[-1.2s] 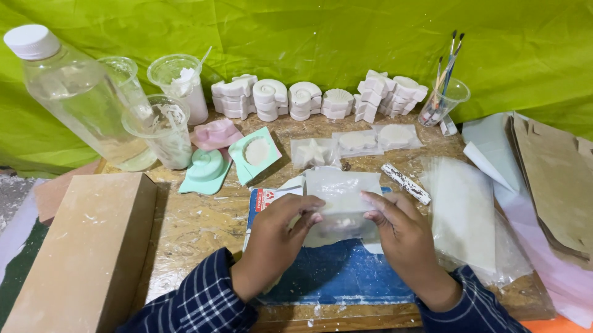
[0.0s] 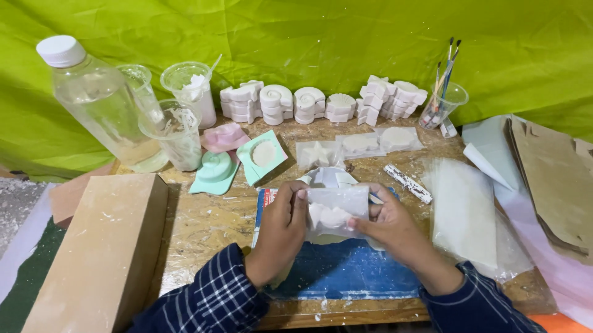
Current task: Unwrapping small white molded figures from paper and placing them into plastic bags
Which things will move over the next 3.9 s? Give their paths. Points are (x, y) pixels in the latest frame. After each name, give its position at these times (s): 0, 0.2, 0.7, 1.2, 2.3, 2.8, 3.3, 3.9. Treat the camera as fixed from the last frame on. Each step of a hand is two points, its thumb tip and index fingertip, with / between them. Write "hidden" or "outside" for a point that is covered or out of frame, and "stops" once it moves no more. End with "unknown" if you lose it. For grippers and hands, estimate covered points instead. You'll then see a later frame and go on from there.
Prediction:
small plastic bag with white figure: (335, 213) (380, 148) (397, 149) stops
white folded paper tray: (329, 179) (329, 179) (329, 204) (328, 215) (338, 209) (331, 160) (328, 115) (332, 118)
plaster-speckled dark tool: (408, 184) (408, 184) (408, 184) (380, 160) (323, 217) (316, 172) (317, 127) (328, 131)
wooden craft stick: hidden (376, 201) (376, 201) (376, 201) (353, 188) (328, 168) (326, 125) (336, 127)
left hand: (303, 194)/(310, 195) (291, 183)/(294, 170) (303, 207)/(298, 182) (301, 207)/(303, 192) (310, 212)/(309, 198) (298, 165)/(294, 154) (307, 126)/(302, 108) (320, 193)/(327, 173)
right hand: (350, 224)/(360, 187) (406, 157)/(420, 138) (407, 153)/(434, 139) (374, 169)/(385, 147) (359, 197)/(363, 172) (416, 147)/(418, 138) (402, 152)/(399, 146) (478, 164)/(482, 158)

